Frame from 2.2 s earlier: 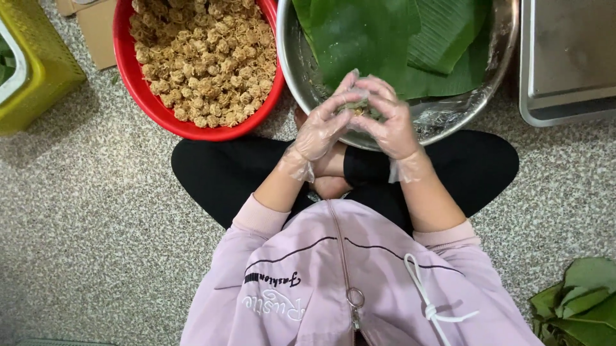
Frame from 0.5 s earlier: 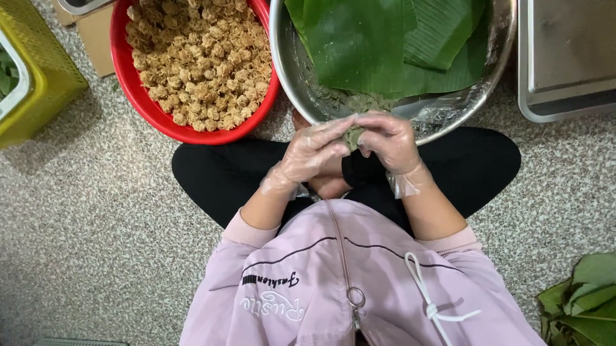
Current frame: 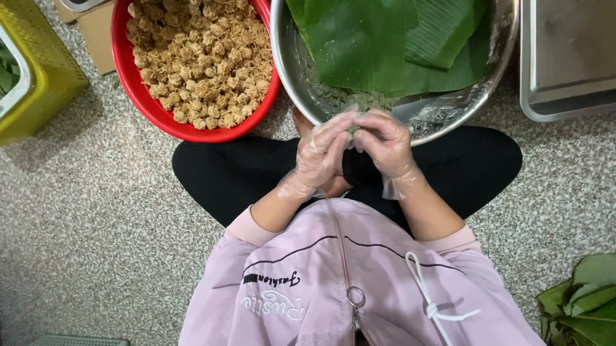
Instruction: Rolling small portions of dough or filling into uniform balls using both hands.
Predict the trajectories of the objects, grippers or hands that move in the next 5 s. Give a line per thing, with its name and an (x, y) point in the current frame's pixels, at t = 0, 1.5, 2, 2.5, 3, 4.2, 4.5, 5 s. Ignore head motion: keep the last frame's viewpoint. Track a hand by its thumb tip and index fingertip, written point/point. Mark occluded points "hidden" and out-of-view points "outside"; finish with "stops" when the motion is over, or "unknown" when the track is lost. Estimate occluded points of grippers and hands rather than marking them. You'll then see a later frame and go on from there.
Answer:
green dough ball: (353, 134) (347, 138) (340, 126) (343, 129) (336, 126) (364, 99) (362, 97) (358, 102)
left hand: (353, 138)/(355, 119) (354, 151)/(353, 126) (333, 115)/(340, 107) (337, 113)/(353, 108) (342, 106)/(359, 103) (343, 84)/(371, 77) (344, 94)/(370, 86) (353, 103)/(356, 88)
right hand: (354, 132)/(354, 120) (349, 131)/(358, 128) (327, 141)/(343, 112) (344, 120)/(349, 114) (348, 118)/(344, 113) (378, 69)/(377, 37) (362, 114)/(368, 82) (357, 116)/(360, 99)

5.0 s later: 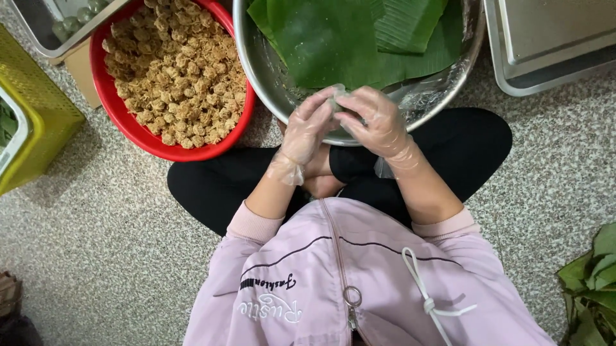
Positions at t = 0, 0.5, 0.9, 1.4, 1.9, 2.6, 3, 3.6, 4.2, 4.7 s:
green dough ball: (335, 103) (331, 119) (333, 115) hidden hidden hidden hidden hidden hidden hidden
left hand: (331, 105)/(333, 89) (332, 113)/(339, 106) (324, 101)/(339, 96) (319, 80)/(353, 74) (341, 66)/(337, 45) outside (319, 39)/(321, 23) (319, 89)/(319, 80) (347, 112)/(351, 106) (338, 89)/(343, 81)
right hand: (336, 118)/(335, 100) (336, 122)/(334, 113) (343, 116)/(335, 108) (299, 98)/(308, 50) (351, 99)/(373, 46) (352, 77)/(358, 72) (341, 106)/(369, 106) (334, 128)/(342, 128) (344, 122)/(344, 107) (353, 98)/(352, 89)

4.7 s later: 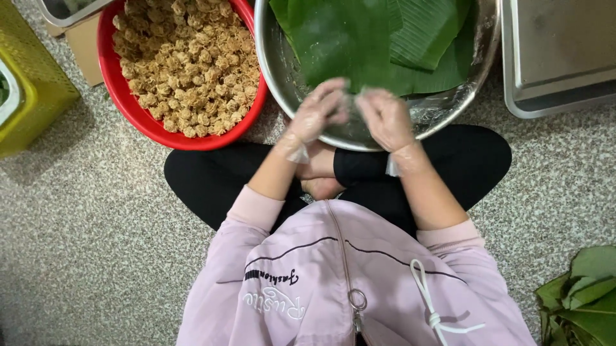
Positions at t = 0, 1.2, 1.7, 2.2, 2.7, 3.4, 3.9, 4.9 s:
green dough ball: (345, 106) (264, 125) (216, 130) (205, 138) (274, 112) (340, 121) (332, 123) (328, 130)
tan filling ball: hidden hidden hidden hidden (271, 117) (345, 119) (333, 122) hidden
left hand: (342, 96)/(347, 89) (260, 120)/(267, 109) (220, 138)/(216, 125) (212, 146)/(206, 125) (276, 118)/(274, 99) (336, 134)/(337, 105) (332, 138)/(331, 106) (334, 147)/(324, 110)
right hand: (355, 106)/(355, 96) (270, 137)/(270, 120) (211, 115)/(211, 114) (241, 103)/(238, 101) (272, 128)/(268, 99) (346, 123)/(349, 105) (320, 142)/(328, 108) (326, 136)/(324, 117)

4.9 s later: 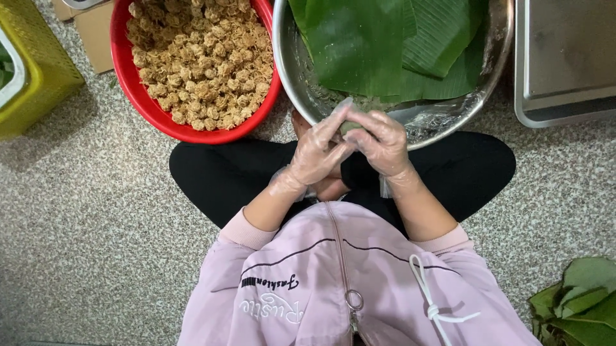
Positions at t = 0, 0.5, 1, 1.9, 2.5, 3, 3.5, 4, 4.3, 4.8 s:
green dough ball: (350, 128) (343, 132) (340, 121) (337, 126) (339, 133) (331, 132) hidden hidden hidden (344, 137)
left hand: (354, 145)/(348, 107) (344, 134)/(356, 122) (335, 100)/(351, 115) (330, 122)/(337, 106) (334, 138)/(343, 115) (332, 130)/(339, 112) (312, 125)/(322, 90) (302, 91)/(339, 78) (340, 123)/(359, 109) (332, 132)/(344, 120)
right hand: (348, 133)/(348, 114) (340, 148)/(343, 126) (378, 98)/(371, 100) (330, 142)/(337, 117) (339, 143)/(344, 122) (330, 147)/(333, 123) (306, 122)/(307, 119) (303, 150)/(309, 98) (314, 135)/(329, 78) (336, 151)/(341, 116)

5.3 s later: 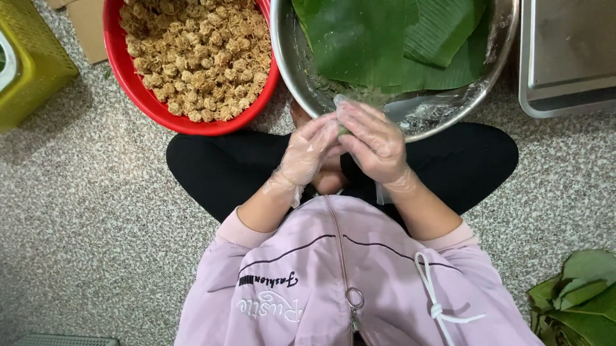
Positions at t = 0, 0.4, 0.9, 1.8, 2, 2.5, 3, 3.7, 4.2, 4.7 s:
green dough ball: (343, 130) (338, 120) (342, 123) hidden hidden hidden outside hidden hidden hidden
left hand: (335, 127)/(339, 114) (332, 119)/(335, 105) (322, 109)/(344, 93) (305, 93)/(333, 82) (316, 114)/(332, 83) outside outside (311, 85)/(321, 67) (339, 101)/(345, 87) (349, 91)/(372, 75)
right hand: (336, 137)/(337, 120) (340, 135)/(341, 112) (352, 109)/(362, 67) (312, 114)/(311, 79) (289, 153)/(284, 121) (376, 132)/(373, 99) (404, 111)/(400, 92) (349, 113)/(356, 92) (363, 117)/(358, 112) (353, 87)/(364, 48)

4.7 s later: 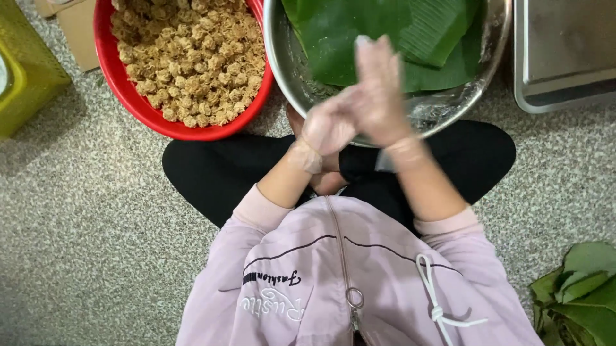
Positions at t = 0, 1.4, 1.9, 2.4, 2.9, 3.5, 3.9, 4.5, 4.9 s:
green dough ball: hidden (305, 106) (303, 104) (279, 127) (255, 142) (186, 172) (228, 155) (315, 140) (316, 140)
tan filling ball: hidden hidden hidden hidden hidden hidden (242, 132) (337, 138) (342, 136)
left hand: (341, 94)/(363, 78) (302, 99)/(310, 91) (298, 101)/(306, 90) (284, 128)/(284, 117) (251, 148)/(250, 136) (193, 174)/(186, 159) (234, 161)/(224, 142) (325, 140)/(322, 131) (316, 132)/(321, 128)
right hand: (345, 90)/(354, 51) (351, 115)/(350, 112) (342, 110)/(341, 110) (288, 132)/(287, 107) (258, 146)/(249, 134) (218, 114)/(215, 116) (246, 147)/(236, 123) (329, 149)/(336, 128) (335, 145)/(344, 127)

